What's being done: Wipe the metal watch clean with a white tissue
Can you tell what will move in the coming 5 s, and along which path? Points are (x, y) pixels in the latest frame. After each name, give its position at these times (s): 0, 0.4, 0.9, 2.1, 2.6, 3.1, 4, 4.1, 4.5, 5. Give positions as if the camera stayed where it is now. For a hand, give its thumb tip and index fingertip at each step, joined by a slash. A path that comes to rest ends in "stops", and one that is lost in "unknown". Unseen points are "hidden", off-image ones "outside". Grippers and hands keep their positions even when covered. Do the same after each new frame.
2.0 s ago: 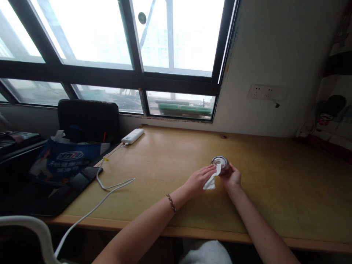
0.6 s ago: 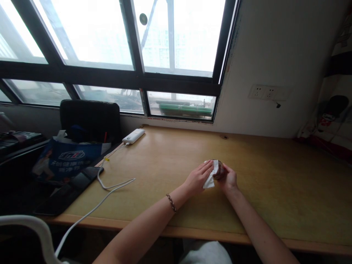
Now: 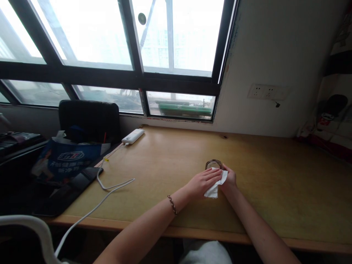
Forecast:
small faceted glass ashtray: (214, 166) (220, 165) (214, 173) (217, 163) (208, 164) (209, 164) (211, 165) (212, 164) (206, 165) (202, 167)
white tissue: (217, 185) (213, 179) (207, 170) (220, 181) (217, 178) (200, 164) (208, 178) (209, 177) (202, 169) (190, 161)
left hand: (215, 193)/(224, 178) (212, 186)/(218, 171) (208, 173)/(213, 163) (216, 185)/(222, 172) (215, 180)/(221, 167) (204, 165)/(207, 166) (211, 175)/(211, 177) (211, 173)/(212, 175) (205, 166)/(205, 167) (192, 160)/(192, 161)
right hand: (221, 165)/(218, 166) (227, 164)/(225, 163) (218, 165)/(217, 166) (225, 162)/(222, 161) (218, 165)/(215, 165) unknown

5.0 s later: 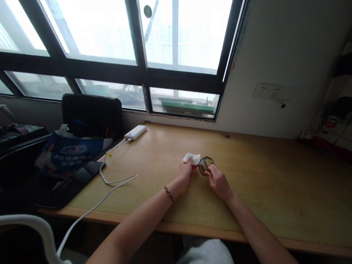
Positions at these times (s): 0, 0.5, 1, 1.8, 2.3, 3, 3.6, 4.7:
small faceted glass ashtray: (206, 166) (211, 163) (209, 162) (230, 155) (255, 150) (255, 150) (259, 150) (259, 150)
white tissue: (192, 159) (202, 168) (199, 163) (200, 163) (197, 162) (198, 163) (209, 169) (210, 167)
left hand: (195, 158)/(195, 159) (205, 164)/(206, 164) (204, 162)/(204, 162) (202, 161)/(202, 160) (200, 159)/(200, 155) (197, 157)/(197, 157) (205, 165)/(204, 158) (201, 165)/(204, 162)
right hand: (207, 173)/(206, 174) (210, 170)/(207, 166) (208, 171)/(205, 167) (226, 159)/(227, 160) (252, 152)/(254, 154) (252, 151)/(254, 150) (218, 164)/(217, 165) (218, 165)/(220, 157)

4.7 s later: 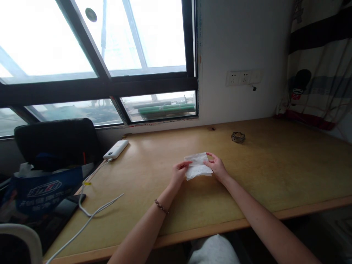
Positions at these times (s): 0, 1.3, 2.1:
left hand: (189, 166)/(191, 163) (192, 166)/(193, 165) (199, 175)/(202, 172)
right hand: (205, 162)/(206, 153) (206, 159)/(206, 159) (210, 157)/(212, 150)

